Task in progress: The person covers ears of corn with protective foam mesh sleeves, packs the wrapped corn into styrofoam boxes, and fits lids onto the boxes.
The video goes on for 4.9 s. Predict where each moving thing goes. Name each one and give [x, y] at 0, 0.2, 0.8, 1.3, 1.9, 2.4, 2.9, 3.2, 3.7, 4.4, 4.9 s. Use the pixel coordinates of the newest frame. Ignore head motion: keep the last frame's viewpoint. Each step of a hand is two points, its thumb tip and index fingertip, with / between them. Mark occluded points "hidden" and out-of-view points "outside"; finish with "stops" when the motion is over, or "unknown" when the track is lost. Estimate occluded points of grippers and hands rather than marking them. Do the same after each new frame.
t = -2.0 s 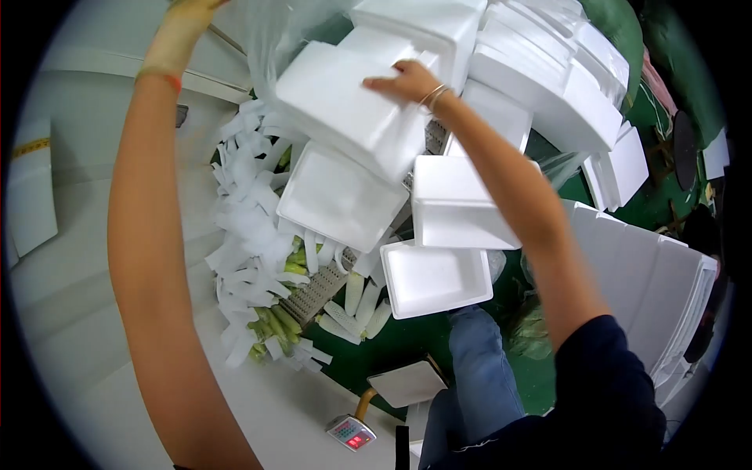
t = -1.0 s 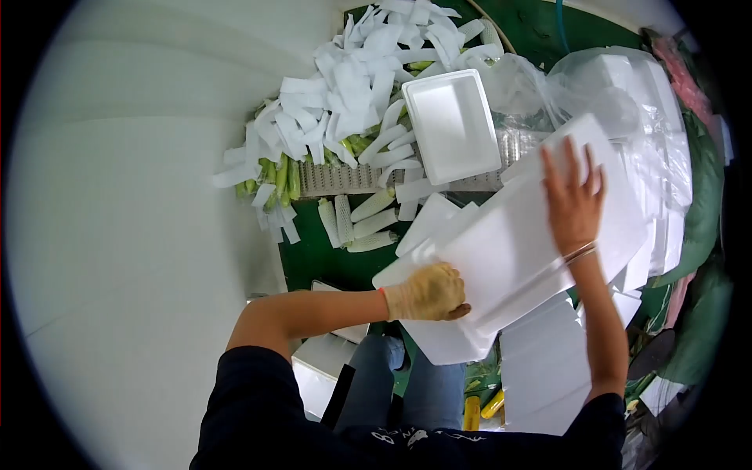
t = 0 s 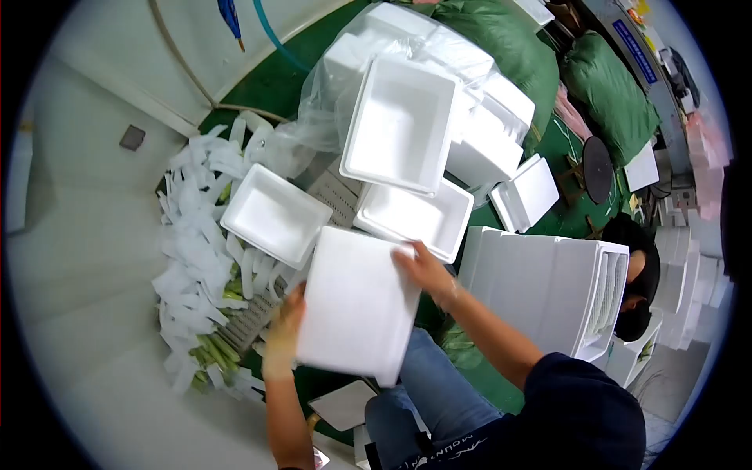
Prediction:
white styrofoam box: [356, 303] [343, 317] [348, 313] [366, 328] [357, 333] [356, 330] [353, 341] [342, 405] [351, 413] [325, 426] [325, 426]
white styrofoam lid: hidden [413, 279] [372, 274] [402, 290] [438, 318] [615, 148] hidden hidden hidden hidden hidden
left hand: [309, 303]/[310, 286] [303, 411]/[287, 384] [321, 307]/[295, 298] [328, 292]/[316, 287] [306, 324]/[293, 316] [298, 335]/[275, 340] [309, 370]/[296, 364] [327, 456]/[316, 456] [344, 449]/[335, 451] [306, 407]/[303, 404] [253, 376]/[252, 382]
right hand: [394, 257]/[401, 250] [411, 428]/[414, 374] [377, 329]/[400, 289] [432, 324]/[440, 284] [496, 370]/[515, 330] [619, 151]/[644, 164] [401, 322]/[397, 287] [341, 353]/[345, 350] [303, 398]/[306, 409] [272, 370]/[273, 368] [213, 372]/[205, 363]

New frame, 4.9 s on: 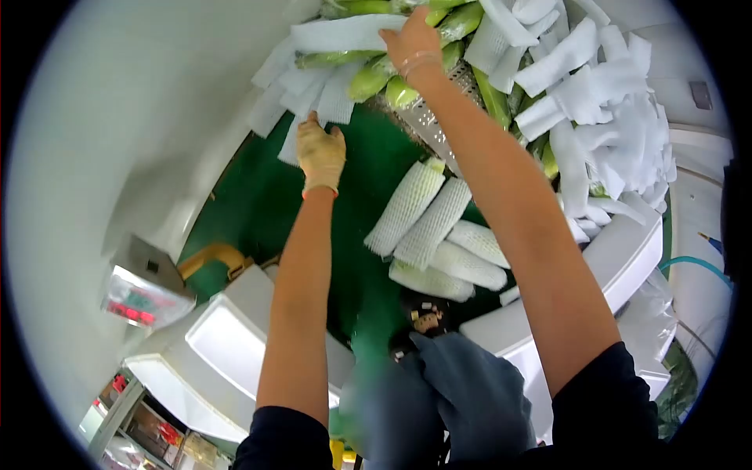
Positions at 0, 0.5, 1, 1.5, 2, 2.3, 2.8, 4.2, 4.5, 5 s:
white foam mesh sleeve: [294, 141] [419, 185] [535, 129] [497, 83] [451, 160] [478, 145] [379, 176] [379, 183] stops
green ear of corn: hidden [517, 108] [517, 108] [513, 111] [483, 175] [485, 137] [381, 172] [380, 178] stops
white foam mesh sleeve: hidden hidden hidden hidden hidden hidden [478, 134] [533, 151] [524, 168] [566, 154]
green ear of corn: hidden hidden hidden hidden hidden [540, 119] [540, 119] [540, 119] [544, 120] [550, 190]
left hand: [335, 130]/[313, 121] [446, 186]/[445, 163] [487, 121]/[487, 108] [492, 103]/[485, 107] [458, 154]/[450, 126] [445, 110]/[457, 113] [368, 201]/[348, 161] [519, 107]/[512, 98] [520, 123]/[515, 117] [520, 161]/[522, 170]
right hand: [385, 32]/[418, 20] [460, 167]/[455, 164] [513, 107]/[508, 101] [502, 106]/[507, 103] [512, 120]/[507, 134] [476, 146]/[471, 151] [487, 91]/[501, 85] [550, 122]/[536, 129] [526, 140]/[526, 150] [554, 170]/[545, 174]

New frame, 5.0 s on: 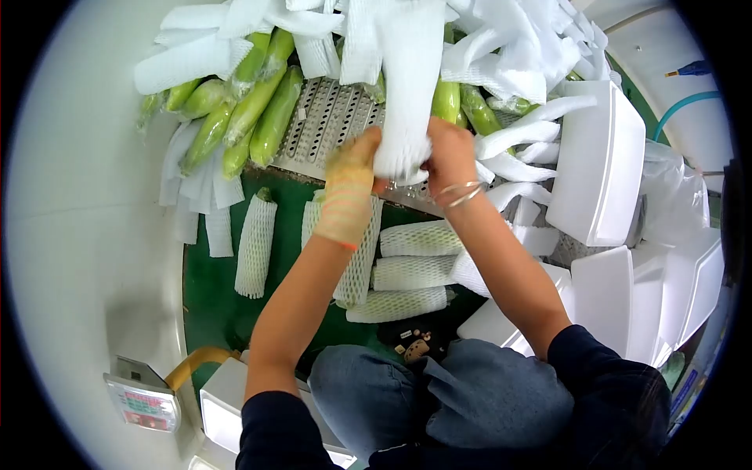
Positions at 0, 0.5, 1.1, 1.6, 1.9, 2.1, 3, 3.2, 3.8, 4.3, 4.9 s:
white foam mesh sleeve: [409, 94] [482, 116] [484, 102] [393, 109] [411, 127] [379, 153] [277, 243] stops
green ear of corn: [402, 147] [408, 152] [388, 163] [392, 139] [412, 125] [381, 150] [278, 237] stops
white foam mesh sleeve: hidden hidden hidden hidden hidden hidden [277, 163] [240, 126] [318, 226] [336, 150] [297, 265]
green ear of corn: [276, 116] [276, 116] [276, 116] [276, 116] [276, 116] [276, 116] [276, 116] [276, 106] [332, 252] [347, 141] [307, 256]
white foam mesh sleeve: [362, 41] [362, 41] [362, 41] [362, 41] [362, 41] [362, 41] [362, 41] [362, 41] [362, 41] [362, 41] [385, 58]
left hand: [369, 140]/[383, 147] [386, 125]/[385, 112] [345, 128]/[367, 128] [372, 136]/[370, 123] [369, 129]/[366, 126] [365, 169]/[361, 151] [229, 144]/[233, 137] [250, 134]/[241, 132] [334, 231]/[331, 210] [311, 148]/[296, 136] [298, 277]/[286, 247]
right hand: [418, 121]/[412, 132] [439, 113]/[432, 117] [436, 119]/[418, 117] [423, 110]/[416, 126] [409, 149]/[406, 153] [371, 193]/[372, 192] [253, 125]/[257, 130] [278, 117]/[278, 129] [324, 193]/[353, 200] [347, 166]/[354, 162] [343, 128]/[310, 121]

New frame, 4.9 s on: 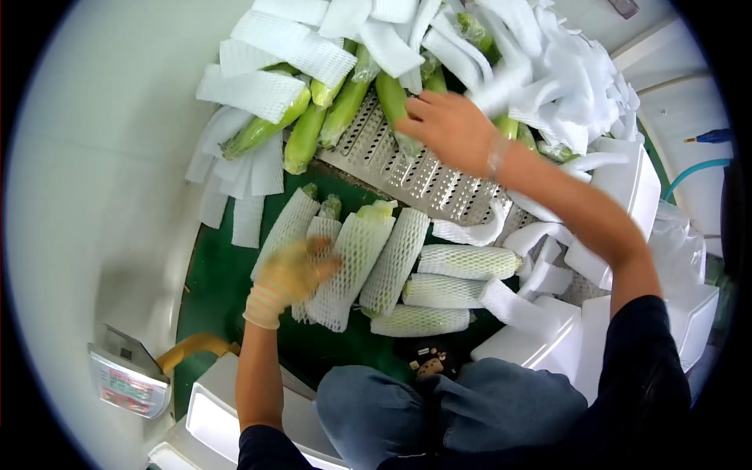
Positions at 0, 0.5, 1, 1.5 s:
white foam mesh sleeve: [496, 88] [405, 64] [380, 202] [447, 146]
green ear of corn: [395, 106] [408, 118] [423, 194] [443, 148]
left hand: [341, 278]/[328, 245] [391, 93]/[395, 90] [408, 193]/[416, 186] [423, 151]/[408, 152]
right hand: [430, 139]/[400, 123] [440, 94]/[428, 101] [444, 171]/[448, 186] [433, 184]/[426, 203]

